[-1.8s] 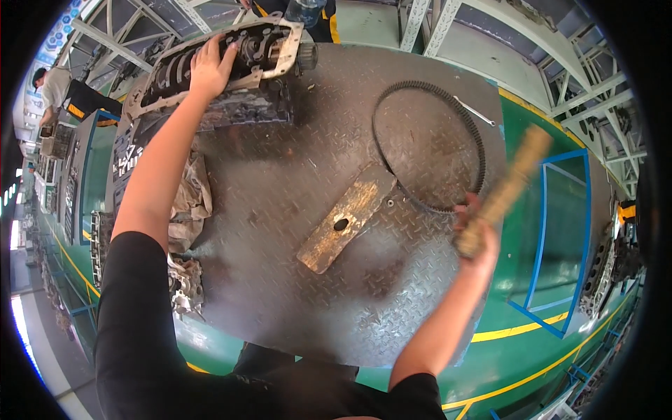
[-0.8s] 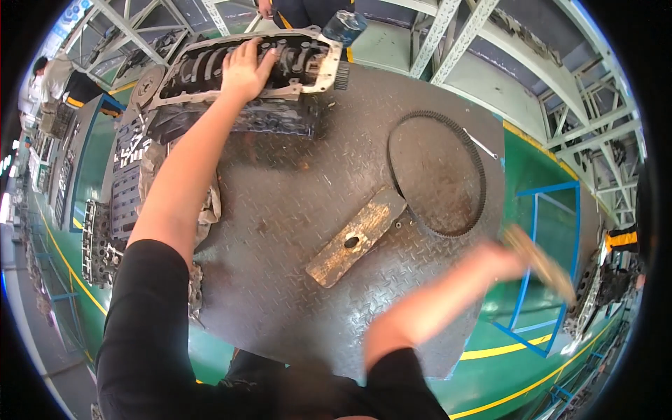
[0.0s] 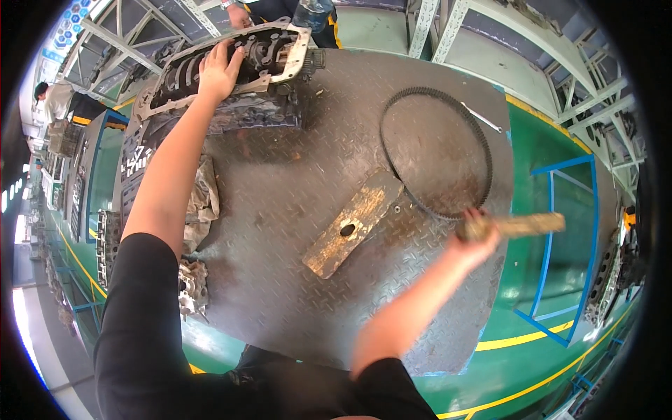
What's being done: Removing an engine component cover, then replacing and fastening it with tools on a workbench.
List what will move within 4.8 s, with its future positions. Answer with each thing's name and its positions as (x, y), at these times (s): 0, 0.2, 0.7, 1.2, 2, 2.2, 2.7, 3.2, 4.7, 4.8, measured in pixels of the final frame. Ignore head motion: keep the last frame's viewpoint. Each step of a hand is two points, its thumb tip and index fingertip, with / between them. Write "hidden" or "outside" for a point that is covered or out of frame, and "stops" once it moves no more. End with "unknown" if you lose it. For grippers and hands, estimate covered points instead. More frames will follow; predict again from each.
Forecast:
wooden stick: (512, 226) (339, 117) (359, 142) (375, 137) (475, 168) (330, 142) (332, 107) (315, 136) (402, 298) (402, 298)
left hand: (241, 52)/(230, 40) (239, 52)/(228, 39) (235, 52)/(224, 39) (233, 51)/(224, 39) (241, 51)/(228, 38) (238, 55)/(227, 42) (244, 50)/(233, 38) (244, 51)/(234, 40) (356, 332)/(350, 318) (366, 336)/(360, 326)
right hand: (494, 224)/(486, 212) (329, 150)/(331, 147) (349, 166)/(350, 164) (354, 169)/(355, 160) (442, 152)/(435, 151) (317, 176)/(323, 170) (370, 147)/(373, 143) (309, 164)/(310, 164) outside outside

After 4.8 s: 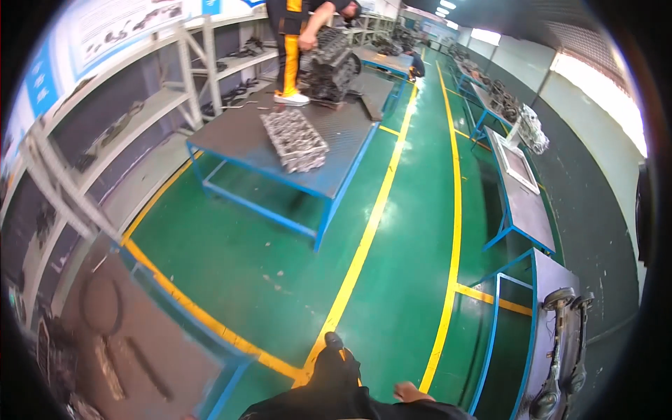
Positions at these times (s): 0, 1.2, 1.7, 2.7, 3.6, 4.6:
left hand: (194, 405)/(191, 403) (164, 299)/(156, 303) (165, 269)/(166, 286) (113, 248)/(118, 254) (33, 312)/(29, 318) unknown
right hand: (402, 390)/(405, 390) (246, 183)/(248, 187) (151, 163)/(151, 166) (70, 219)/(68, 224) (51, 262)/(52, 263) unknown

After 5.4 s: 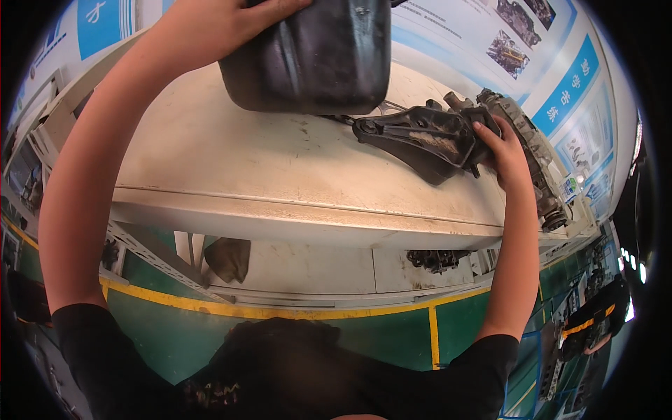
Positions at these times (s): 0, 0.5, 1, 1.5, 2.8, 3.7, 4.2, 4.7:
perforated metal baffle plate: hidden hidden (315, 25) (315, 25) (305, 27) outside outside hidden
black oil pan: (307, 52) (327, 54) (240, 38) (273, 60) (340, 72) (340, 72) (340, 72) hidden
left hand: (306, 7)/(294, 9) (298, 11)/(284, 5) (87, 97)/(84, 65) (137, 261)/(125, 226) (138, 247)/(130, 213) (145, 253)/(134, 214) (174, 121)/(139, 36) unknown
right hand: (478, 127)/(484, 122) (479, 130)/(489, 127) (451, 41)/(454, 6) (374, 12)/(386, 34) (348, 22)/(390, 10) unknown

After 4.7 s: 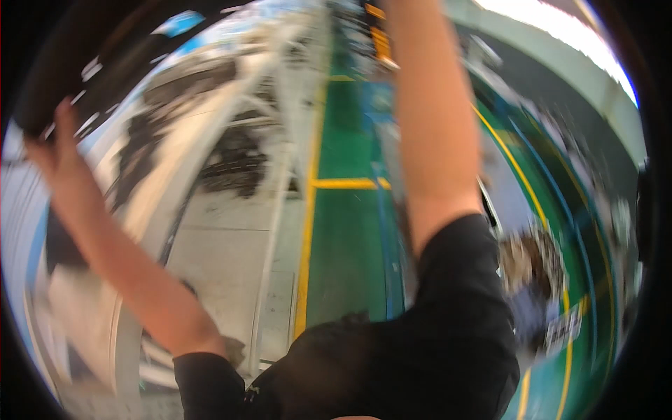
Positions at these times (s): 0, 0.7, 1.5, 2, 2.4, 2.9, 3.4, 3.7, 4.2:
perforated metal baffle plate: (110, 47) (452, 160) (466, 206) (467, 205) (468, 206) (468, 190) (470, 205) stops
left hand: (70, 109)/(64, 83) (420, 131)/(421, 112) (464, 179)/(465, 174) (449, 184)/(464, 179) (449, 185)/(463, 181) (446, 182)/(461, 176) (441, 190)/(464, 177) stops

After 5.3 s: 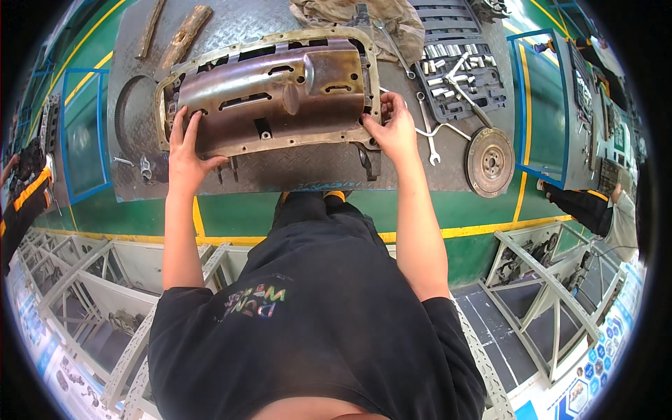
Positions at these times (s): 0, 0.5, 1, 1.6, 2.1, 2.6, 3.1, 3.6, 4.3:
left hand: (220, 158)/(202, 111) (220, 157)/(201, 111) (222, 156)/(201, 110) (221, 160)/(199, 115) (215, 107)/(190, 88) (518, 271)/(537, 270) (471, 388)/(472, 398) (477, 385)/(476, 391) (479, 388)/(476, 396)
right hand: (367, 114)/(382, 102) (367, 118)/(380, 105) (369, 115)/(381, 106) (366, 118)/(378, 108) (429, 184)/(436, 179) (429, 330)/(429, 330) outside outside outside

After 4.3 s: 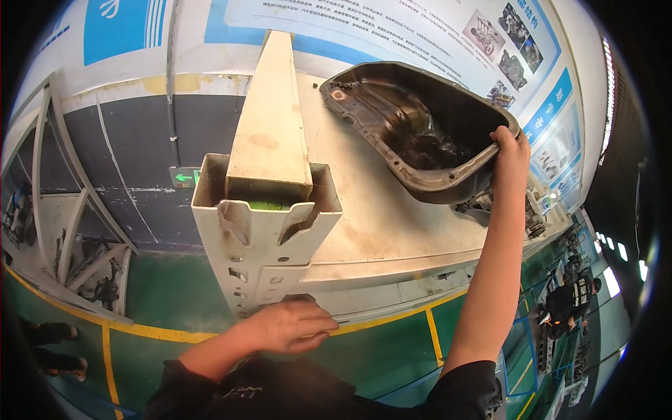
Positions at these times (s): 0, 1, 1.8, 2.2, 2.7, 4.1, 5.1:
black oil pan: (422, 128) (415, 131) (419, 139) (424, 136) (424, 136) (422, 142) (411, 114)
left hand: (321, 337)/(334, 328) (314, 113)/(314, 82) (307, 99)/(296, 94) (311, 128)/(311, 122) (346, 165)/(357, 157) (337, 91)/(333, 92) (352, 79)/(366, 75)
right hand: (499, 129)/(495, 129) (505, 182)/(506, 181) (438, 295)/(447, 281) (436, 310)/(442, 300) (410, 298)/(416, 286) (400, 343)/(405, 336) outside

